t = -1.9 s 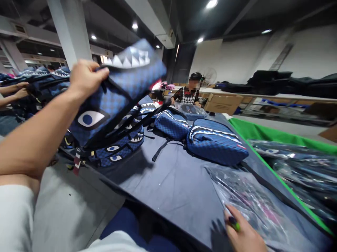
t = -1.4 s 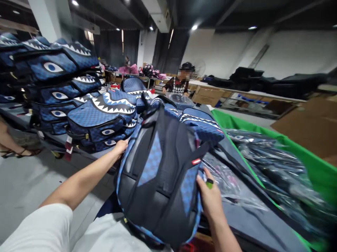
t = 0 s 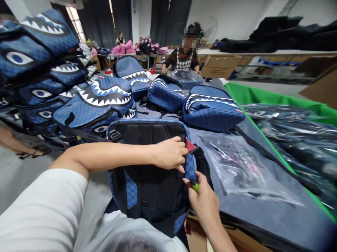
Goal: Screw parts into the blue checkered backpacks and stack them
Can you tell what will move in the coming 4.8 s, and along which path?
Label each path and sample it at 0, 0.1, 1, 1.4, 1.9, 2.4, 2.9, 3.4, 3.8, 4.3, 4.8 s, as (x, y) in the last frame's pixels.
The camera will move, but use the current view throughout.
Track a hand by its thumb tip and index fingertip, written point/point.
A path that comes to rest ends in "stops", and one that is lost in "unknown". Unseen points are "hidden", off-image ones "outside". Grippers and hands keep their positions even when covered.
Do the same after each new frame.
blue checkered shark backpack: (150, 178) (147, 179) (148, 164) (146, 158) (146, 154) (146, 155) (147, 155) (150, 173) (160, 193) (136, 177) (138, 178)
green screwdriver: (194, 185) (188, 183) (203, 180) (200, 173) (194, 170) (193, 169) (194, 166) (192, 168) (239, 213) (172, 180) (163, 186)
left hand: (185, 171)/(175, 160) (181, 170)/(171, 158) (171, 168)/(172, 160) (174, 167)/(173, 163) (174, 167)/(172, 163) (175, 167)/(172, 162) (176, 166)/(172, 162) (171, 167)/(172, 159) (183, 181)/(175, 171) (151, 156)/(158, 133) (156, 154)/(170, 131)
right hand: (187, 179)/(191, 172) (184, 178)/(187, 172) (203, 167)/(191, 166) (187, 163)/(186, 169) (183, 162)/(183, 168) (182, 161)/(181, 167) (181, 160)/(182, 166) (183, 161)/(182, 166) (201, 180)/(208, 168) (162, 173)/(156, 163) (153, 180)/(147, 172)

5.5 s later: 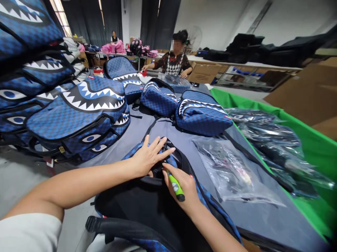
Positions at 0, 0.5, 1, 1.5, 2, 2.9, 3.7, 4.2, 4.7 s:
blue checkered shark backpack: (155, 200) (151, 197) (150, 191) (148, 186) (146, 185) (145, 184) (146, 185) (148, 194) (148, 204)
green screwdriver: (175, 185) (181, 179) (163, 172) (161, 172) (161, 173) (160, 172) (162, 172) (162, 173) (158, 175)
left hand: (153, 174)/(173, 148) (152, 163)/(161, 142) (150, 161)/(159, 142) (151, 157)/(158, 143) (154, 160)/(161, 142) (153, 160)/(159, 142) (152, 160)/(159, 142) (146, 166)/(156, 142) (137, 161)/(150, 141)
right hand: (165, 173)/(159, 167) (166, 169)/(169, 172) (159, 175)/(157, 171) (160, 173)/(154, 171) (161, 174)/(155, 172) (161, 173)/(153, 172) (161, 173)/(152, 171) (161, 174)/(155, 173) (157, 177)/(151, 172)

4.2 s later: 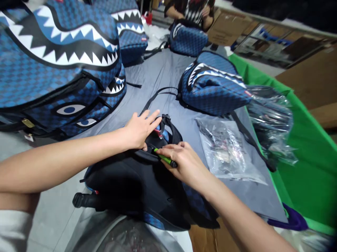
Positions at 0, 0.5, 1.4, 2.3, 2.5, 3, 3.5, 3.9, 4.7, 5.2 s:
blue checkered shark backpack: (145, 178) (145, 189) (151, 187) (152, 178) (149, 177) (146, 172) (146, 172) (148, 172) (151, 181) (151, 180)
green screwdriver: (165, 157) (160, 160) (153, 157) (145, 155) (144, 153) (142, 154) (141, 154) (142, 153) (306, 207) (291, 204)
left hand: (145, 147)/(161, 118) (133, 142)/(153, 117) (129, 144)/(153, 118) (129, 139)/(152, 117) (128, 138)/(150, 118) (131, 141)/(150, 117) (129, 139)/(149, 118) (128, 139)/(150, 118) (138, 135)/(160, 116) (139, 134)/(157, 115)
right hand: (163, 158)/(156, 157) (158, 162)/(150, 156) (147, 158)/(143, 151) (140, 153)/(135, 147) (139, 153)/(135, 147) (138, 152)/(134, 146) (138, 153)/(134, 146) (139, 152)/(135, 146) (292, 192)/(262, 174) (239, 175)/(240, 167)

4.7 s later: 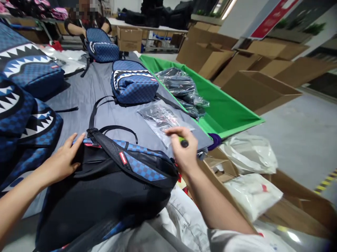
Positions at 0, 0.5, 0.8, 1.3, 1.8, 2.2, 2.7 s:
blue checkered shark backpack: (108, 190) (112, 188) (122, 181) (114, 185) (107, 197) (96, 200) (95, 203)
green screwdriver: (181, 140) (184, 141) (185, 141) (187, 142) (98, 152) (81, 172) (74, 169)
small dark card tag: hidden hidden hidden (181, 138) (81, 156) hidden hidden
left hand: (78, 159)/(85, 134) (80, 158)/(86, 134) (77, 164)/(84, 135) (74, 166)/(82, 136) (72, 163)/(69, 138) (66, 189)/(47, 167) (67, 189)/(49, 166)
right hand: (173, 136)/(162, 134) (174, 137)/(173, 132) (173, 141)/(172, 141) (183, 142)/(181, 139) (90, 155)/(87, 155) (83, 170)/(80, 173) (73, 170)/(70, 171)

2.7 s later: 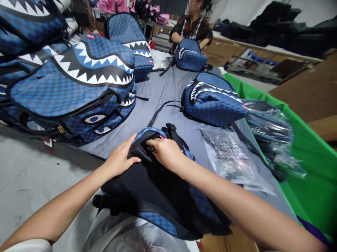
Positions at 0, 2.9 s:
blue checkered shark backpack: (161, 188) (176, 123)

